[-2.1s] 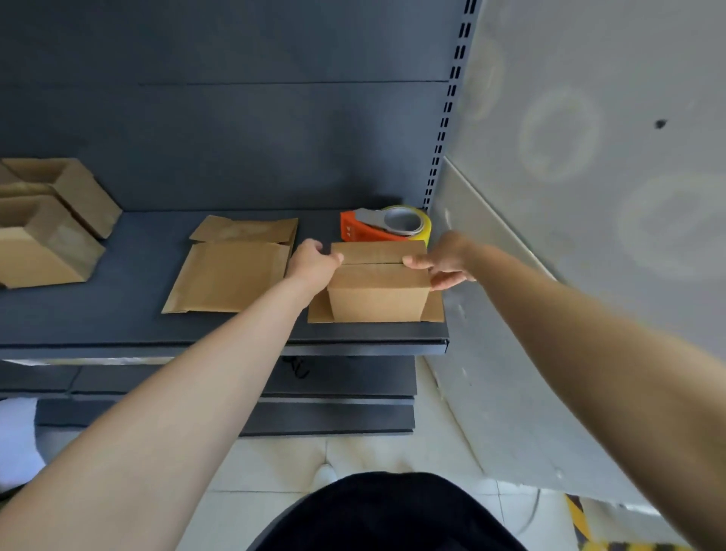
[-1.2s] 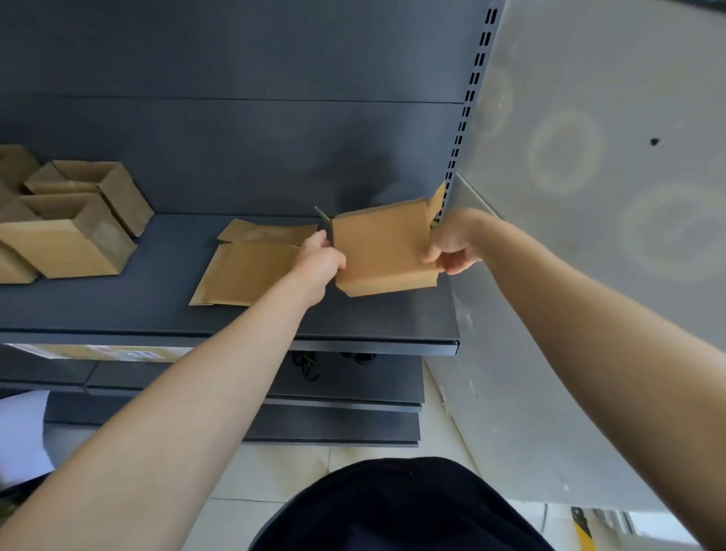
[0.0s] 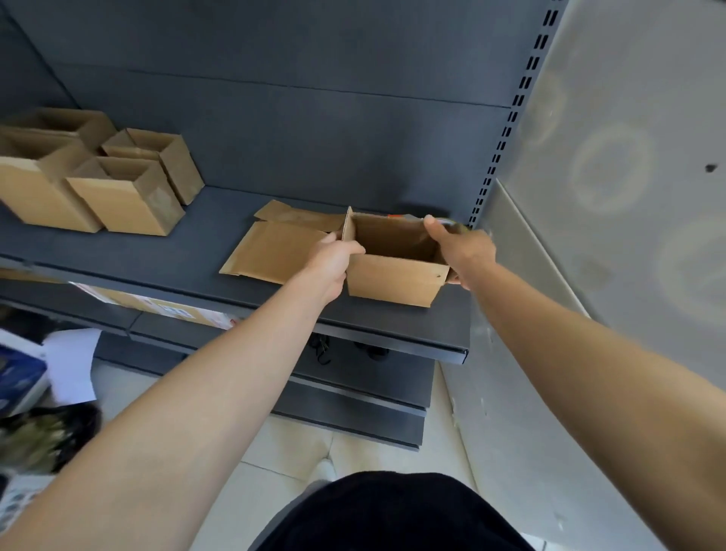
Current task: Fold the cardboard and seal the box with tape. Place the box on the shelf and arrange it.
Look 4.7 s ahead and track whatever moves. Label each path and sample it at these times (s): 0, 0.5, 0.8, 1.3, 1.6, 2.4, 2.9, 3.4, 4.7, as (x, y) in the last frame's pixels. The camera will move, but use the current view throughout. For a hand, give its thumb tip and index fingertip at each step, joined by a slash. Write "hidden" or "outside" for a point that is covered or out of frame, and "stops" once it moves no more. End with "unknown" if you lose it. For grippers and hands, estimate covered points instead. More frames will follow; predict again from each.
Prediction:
small brown cardboard box: (396, 260) (281, 174) (209, 149) (214, 165) (209, 168) stops
foldable brown cardboard box: (279, 245) (279, 245) (279, 245) (279, 245) (279, 245) (284, 245) (323, 221) (346, 245) (351, 239)
left hand: (361, 255)/(344, 239) (241, 165)/(225, 153) (170, 130)/(166, 128) (168, 119)/(170, 142) (165, 126)/(164, 136) (254, 225)/(246, 232) (290, 217)/(275, 225) (314, 191)/(309, 197) (307, 191)/(313, 186)
right hand: (427, 215)/(447, 238) (308, 108)/(329, 149) (236, 95)/(257, 134) (230, 123)/(252, 152) (226, 136)/(240, 164) (305, 231)/(318, 244) (344, 200)/(357, 198) (362, 208)/(346, 203) (409, 200)/(398, 220)

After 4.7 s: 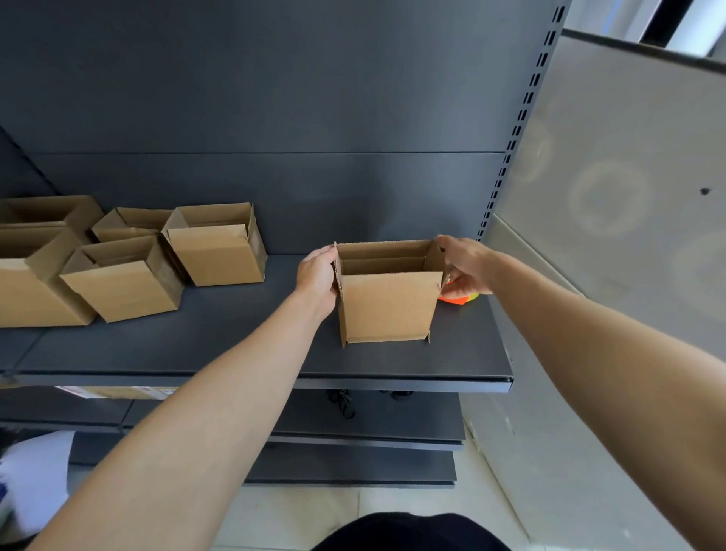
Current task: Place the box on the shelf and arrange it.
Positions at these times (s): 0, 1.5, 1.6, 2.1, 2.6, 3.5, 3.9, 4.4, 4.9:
foldable brown cardboard box: (388, 291) (396, 290) (394, 289) (397, 289) (391, 288) (384, 305) (383, 305) (381, 307) (382, 314)
left hand: (338, 251)/(340, 245) (350, 244)/(354, 246) (345, 246)/(350, 248) (374, 265)/(358, 243) (372, 274)/(362, 252) (373, 286)/(362, 272) (373, 291)/(364, 280) (368, 290)/(364, 287) (369, 299)/(363, 271)
right hand: (439, 246)/(428, 265) (418, 234)/(431, 268) (418, 234)/(435, 266) (421, 233)/(435, 267) (420, 233)/(419, 266) (413, 292)/(421, 291) (410, 264)/(410, 282) (411, 251)/(409, 278) (401, 289)/(406, 286)

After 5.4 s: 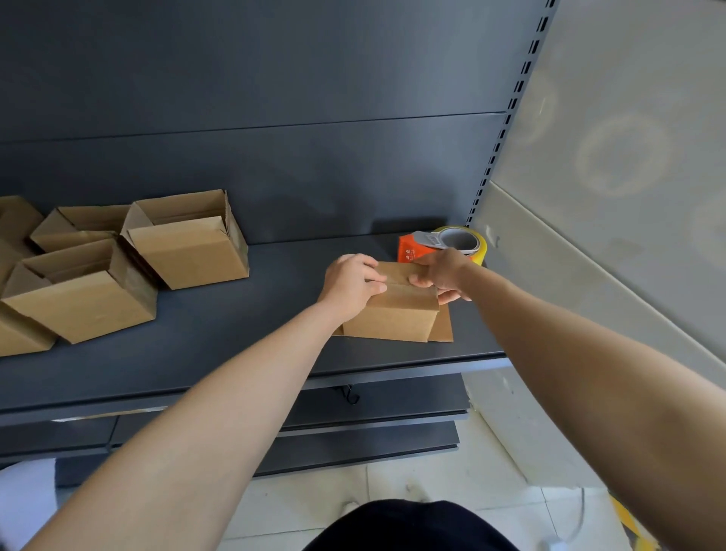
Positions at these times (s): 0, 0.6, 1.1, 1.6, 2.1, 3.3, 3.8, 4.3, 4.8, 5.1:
orange tape dispenser with yellow roll: (442, 247) (441, 248) (447, 225) (438, 253) (426, 261) (428, 261) (420, 261) stops
left hand: (383, 282)/(384, 276) (386, 281)/(389, 278) (389, 281)/(389, 276) (361, 223)/(387, 257) (367, 259)/(374, 268) (332, 261)/(333, 278) (340, 272)/(338, 292) (346, 274)/(344, 293) (345, 269)/(343, 291) (336, 293)/(333, 303)
right hand: (408, 279)/(411, 261) (433, 272)/(448, 256) (451, 182)/(440, 216) (435, 215)/(440, 240) (409, 227)/(429, 250) (395, 241)/(425, 244) (383, 241)/(416, 243) stops

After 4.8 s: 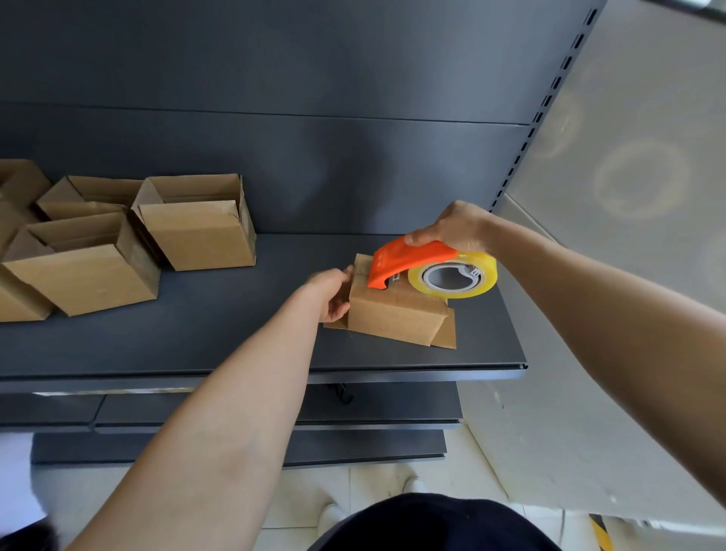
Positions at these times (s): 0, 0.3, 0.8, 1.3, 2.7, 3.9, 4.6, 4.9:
foldable brown cardboard box: (396, 306) (397, 306) (398, 306) (411, 301) (414, 301) (412, 299) (408, 299) (393, 283)
orange tape dispenser with yellow roll: (434, 267) (435, 267) (440, 265) (551, 288) (497, 316) (474, 263) stops
left hand: (356, 266)/(351, 288) (344, 289)/(340, 299) (365, 259)/(360, 255) (374, 262)/(381, 261) (380, 261)/(385, 258) (380, 261)/(380, 258) (376, 236)/(371, 252) (355, 254)/(344, 242)
right hand: (402, 239)/(434, 243) (403, 239)/(433, 243) (416, 236)/(441, 243) (536, 274)/(545, 282) (471, 302)/(492, 294) (428, 271)/(449, 280) (444, 265)/(450, 270) (430, 270)/(440, 263)

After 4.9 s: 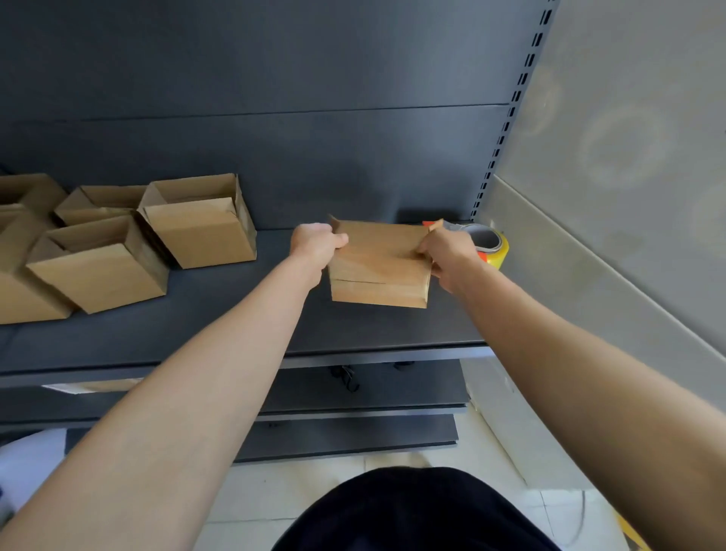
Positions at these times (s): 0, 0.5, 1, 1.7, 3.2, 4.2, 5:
foldable brown cardboard box: (381, 264) (371, 278) (373, 282) (379, 276) (209, 265) (173, 262) (174, 262)
left hand: (345, 239)/(334, 229) (336, 258)/(321, 260) (338, 258)/(323, 256) (341, 273)/(351, 261) (131, 230)/(136, 250) (99, 230)/(109, 241) (65, 242)/(82, 257)
right hand: (417, 250)/(425, 242) (418, 232)/(428, 251) (395, 249)/(414, 250) (407, 225)/(422, 247) (240, 199)/(241, 226) (196, 211)/(207, 230) (211, 195)/(232, 219)

